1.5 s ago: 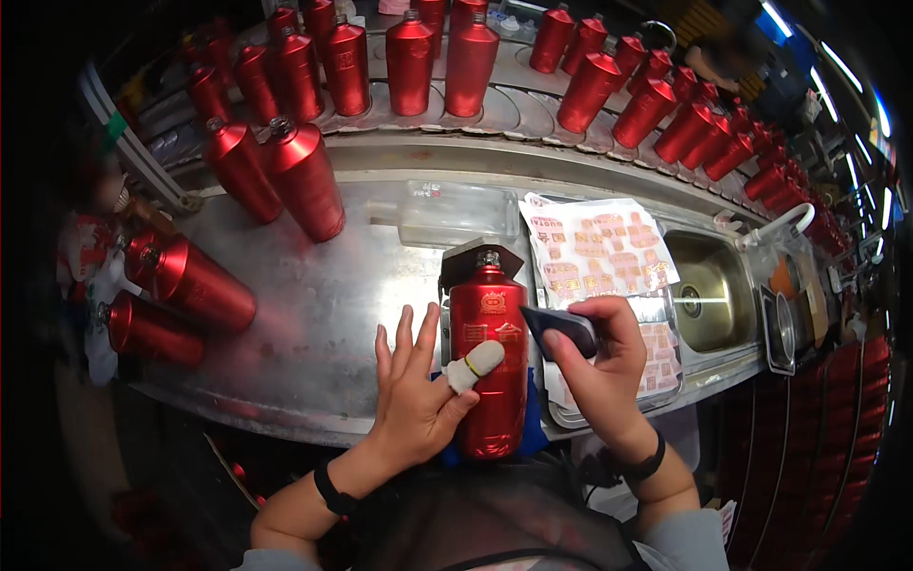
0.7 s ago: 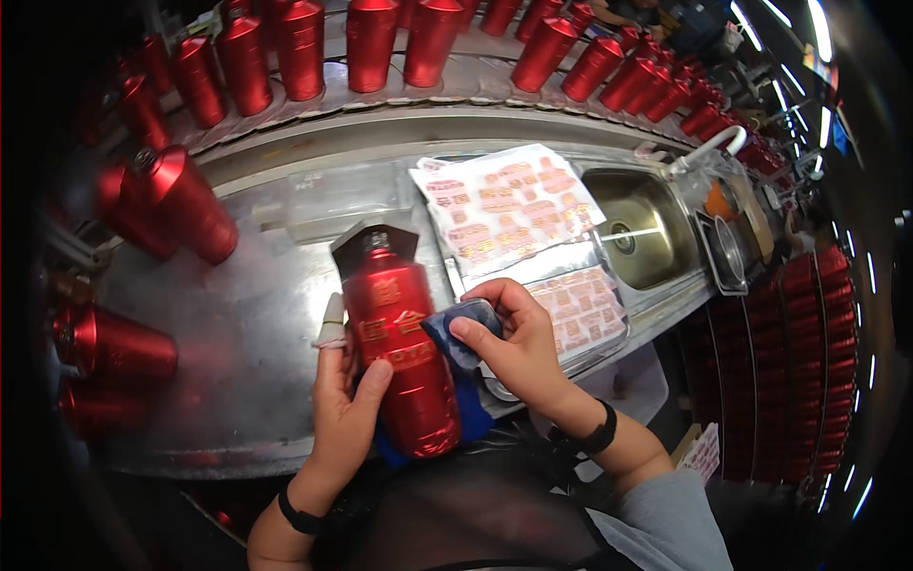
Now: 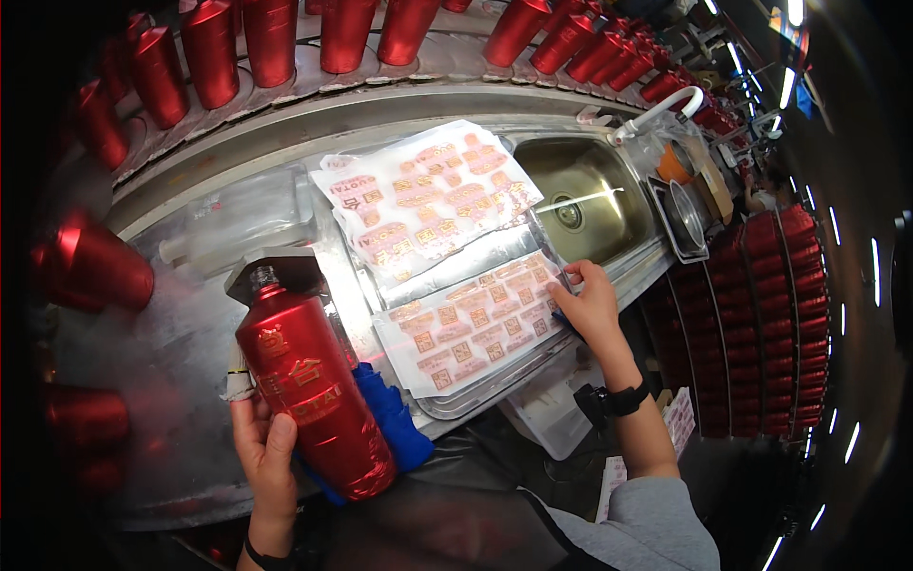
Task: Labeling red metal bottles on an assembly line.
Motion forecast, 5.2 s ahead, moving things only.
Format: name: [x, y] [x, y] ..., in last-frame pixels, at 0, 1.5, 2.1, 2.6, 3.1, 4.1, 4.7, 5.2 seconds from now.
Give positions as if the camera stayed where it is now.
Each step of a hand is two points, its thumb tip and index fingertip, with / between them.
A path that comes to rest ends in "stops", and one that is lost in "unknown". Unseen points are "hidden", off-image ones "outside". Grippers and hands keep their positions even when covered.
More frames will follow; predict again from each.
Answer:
small square gold decal: hidden [367, 425] [339, 436] stops
left hand: [284, 416]/[256, 354] [275, 413]/[253, 350] [345, 460]/[262, 372] [332, 441]/[262, 365] [334, 447]/[261, 368] [338, 446]/[268, 368] [348, 460]/[267, 367] [328, 425]/[285, 370]
right hand: [555, 284]/[572, 275] [394, 430]/[388, 427] [392, 456]/[383, 450] [364, 454]/[387, 417] [358, 455]/[385, 419] [338, 434]/[371, 388] [340, 429]/[375, 388] [358, 461]/[379, 392]

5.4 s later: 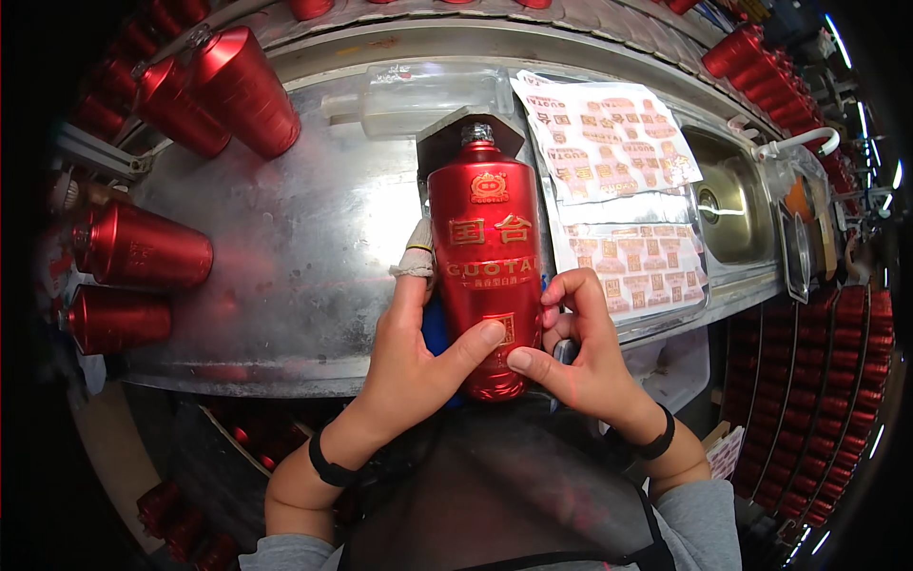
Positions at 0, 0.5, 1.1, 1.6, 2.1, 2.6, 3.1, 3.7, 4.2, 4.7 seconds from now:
left hand: [501, 320]/[459, 248] [491, 308]/[447, 232] [502, 345]/[439, 231] [499, 338]/[448, 242] [500, 327]/[448, 224] [501, 362]/[439, 237] [498, 352]/[436, 233] [498, 353]/[436, 231] [496, 368]/[437, 232] [476, 345]/[434, 234]
right hand: [510, 363]/[545, 301] [508, 351]/[546, 301] [508, 328]/[551, 300] [504, 321]/[547, 300] [511, 362]/[543, 307] [515, 359]/[545, 304] [508, 357]/[547, 305] [517, 336]/[545, 301] [511, 359]/[544, 308] [520, 348]/[547, 302]

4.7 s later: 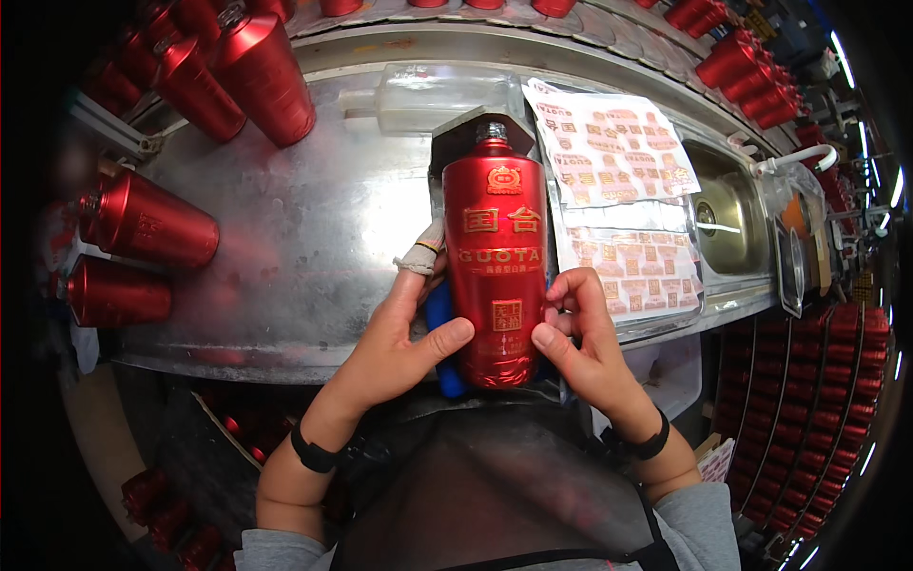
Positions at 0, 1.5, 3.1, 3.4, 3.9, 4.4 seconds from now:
dark blue squeegee scraper: hidden hidden [560, 325] [530, 378] [505, 360] [585, 333]
left hand: [482, 328]/[444, 222] [505, 305]/[459, 209] [487, 384]/[484, 330] [459, 394]/[466, 343] [448, 386]/[444, 321] [501, 341]/[503, 291]
right hand: [524, 336]/[551, 294] [510, 310]/[551, 295] [552, 331]/[561, 314] [553, 404]/[534, 394] [523, 398]/[504, 385] [577, 328]/[591, 308]

